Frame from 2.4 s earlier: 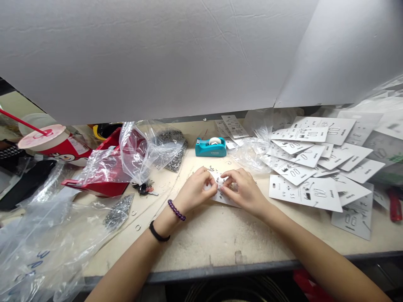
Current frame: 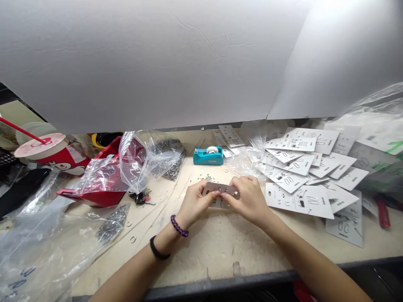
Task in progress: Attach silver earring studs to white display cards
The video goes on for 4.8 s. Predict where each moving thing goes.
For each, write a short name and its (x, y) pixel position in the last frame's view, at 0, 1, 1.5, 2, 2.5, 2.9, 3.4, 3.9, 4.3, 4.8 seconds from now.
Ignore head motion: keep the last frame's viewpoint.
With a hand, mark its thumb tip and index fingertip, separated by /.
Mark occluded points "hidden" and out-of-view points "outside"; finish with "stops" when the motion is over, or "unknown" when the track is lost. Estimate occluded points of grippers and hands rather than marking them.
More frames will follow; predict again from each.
white earring display card: (220, 192) (251, 144) (232, 135) (237, 137) stops
white earring display card: (292, 143) (292, 143) (292, 143) (293, 142) (223, 195) (206, 206) stops
left hand: (220, 189)/(216, 193) (202, 173)/(201, 169) (205, 178)/(206, 173) (207, 178)/(209, 177) (197, 171)/(200, 168) (200, 147)/(198, 147) (202, 149)/(194, 152) (201, 146)/(192, 150) (195, 147)/(193, 149) (193, 153)/(190, 153)
right hand: (221, 192)/(230, 190) (265, 153)/(265, 151) (239, 135)/(235, 133) (284, 148)/(282, 142) (235, 183)/(223, 181) (220, 163)/(220, 143) (217, 163)/(216, 141) (217, 162)/(215, 143) stops

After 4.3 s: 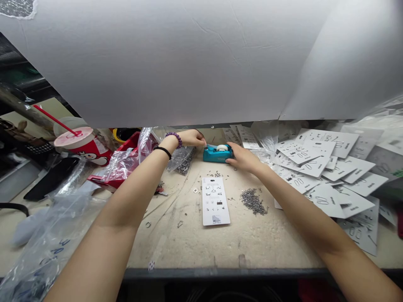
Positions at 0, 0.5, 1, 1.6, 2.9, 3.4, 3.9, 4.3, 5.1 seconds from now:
white earring display card: (215, 200) (215, 200) (215, 200) (215, 201) (225, 174) (228, 180) stops
left hand: (206, 145)/(204, 147) (203, 150)/(200, 150) (208, 145)/(213, 157) (207, 210)/(200, 208) (215, 172)/(219, 167) (225, 179)/(225, 171) (220, 181)/(209, 160) (226, 187)/(226, 178) (226, 185)/(225, 186)
right hand: (226, 160)/(226, 143) (227, 160)/(225, 144) (228, 153)/(225, 151) (231, 198)/(230, 198) (245, 175)/(250, 158) (242, 179)/(240, 180) (237, 181)/(235, 183) (236, 183)/(233, 184) (234, 184)/(234, 185)

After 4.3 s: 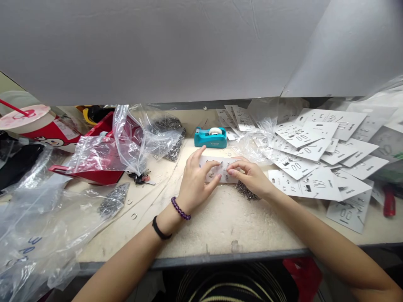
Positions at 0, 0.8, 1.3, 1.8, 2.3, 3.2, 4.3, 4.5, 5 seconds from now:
left hand: (218, 174)/(218, 164) (219, 172)/(218, 173) (220, 171)/(217, 174) (219, 170)/(217, 174) (217, 169)/(217, 172) (220, 172)/(219, 174) (222, 171)/(219, 174) (221, 171)/(219, 174) (220, 166)/(213, 168)
right hand: (229, 170)/(226, 171) (228, 171)/(227, 172) (228, 172)/(230, 174) (231, 173)/(234, 176) (229, 173)/(230, 173) (229, 173)/(231, 175) (230, 172)/(232, 176) (229, 172)/(231, 175) (228, 169)/(233, 162)

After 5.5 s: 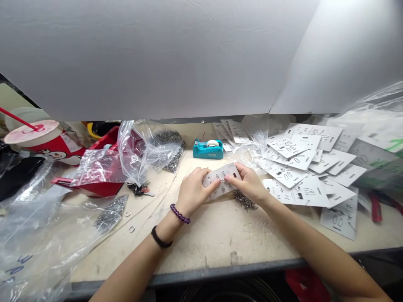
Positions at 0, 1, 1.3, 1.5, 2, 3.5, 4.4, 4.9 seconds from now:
white earring display card: (220, 180) (222, 180) (221, 180) (220, 180) (212, 178) (210, 184) stops
left hand: (219, 179)/(213, 178) (223, 184)/(211, 188) (222, 185)/(215, 183) (222, 184)/(219, 181) (213, 173)/(213, 174) (202, 142)/(198, 145) (191, 140)/(190, 142) (186, 143)/(186, 145)
right hand: (225, 176)/(225, 172) (226, 180)/(223, 176) (226, 182)/(222, 179) (226, 182)/(221, 175) (234, 168)/(229, 159) (213, 150)/(215, 139) (213, 155)/(211, 141) (213, 154)/(211, 141)

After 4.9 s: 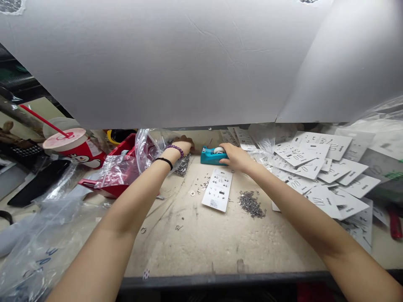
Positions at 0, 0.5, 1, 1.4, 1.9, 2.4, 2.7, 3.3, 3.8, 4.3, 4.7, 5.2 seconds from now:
white earring display card: (217, 190) (217, 190) (217, 190) (222, 186) (229, 168) (229, 172) (227, 172) (228, 173) (228, 169) (224, 173) (226, 172) (223, 173)
left hand: (195, 150)/(195, 151) (209, 161)/(212, 168) (211, 180)/(198, 188) (216, 199)/(208, 196) (230, 186)/(226, 178) (234, 187)/(226, 180) (230, 183)/(224, 181) (228, 183)/(221, 182) (230, 182)/(224, 181) (228, 182)/(219, 180) (229, 185)/(222, 182) (221, 180)/(214, 182)
right hand: (220, 161)/(219, 148) (221, 163)/(220, 165) (240, 175)/(240, 179) (233, 190)/(234, 193) (238, 184)/(237, 187) (236, 185)/(237, 190) (235, 186)/(236, 192) (231, 185)/(232, 180) (235, 183)/(230, 183) (230, 188)/(224, 189) (234, 185)/(226, 186) (225, 195)/(223, 189)

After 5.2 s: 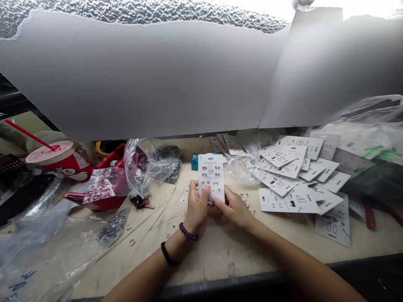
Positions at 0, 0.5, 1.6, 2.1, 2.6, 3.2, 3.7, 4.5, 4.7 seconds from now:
white earring display card: (211, 178) (217, 167) (230, 144) stops
white earring display card: (278, 157) (278, 157) hidden (279, 154) (247, 143) (211, 169) (227, 206) stops
right hand: (213, 199)/(212, 194) (233, 178)/(232, 179) (240, 148)/(238, 142) (281, 159)/(281, 154) (275, 159)/(267, 159) (222, 184)/(219, 184) (231, 181)/(228, 176) (212, 168)/(207, 154) (212, 168)/(207, 155)

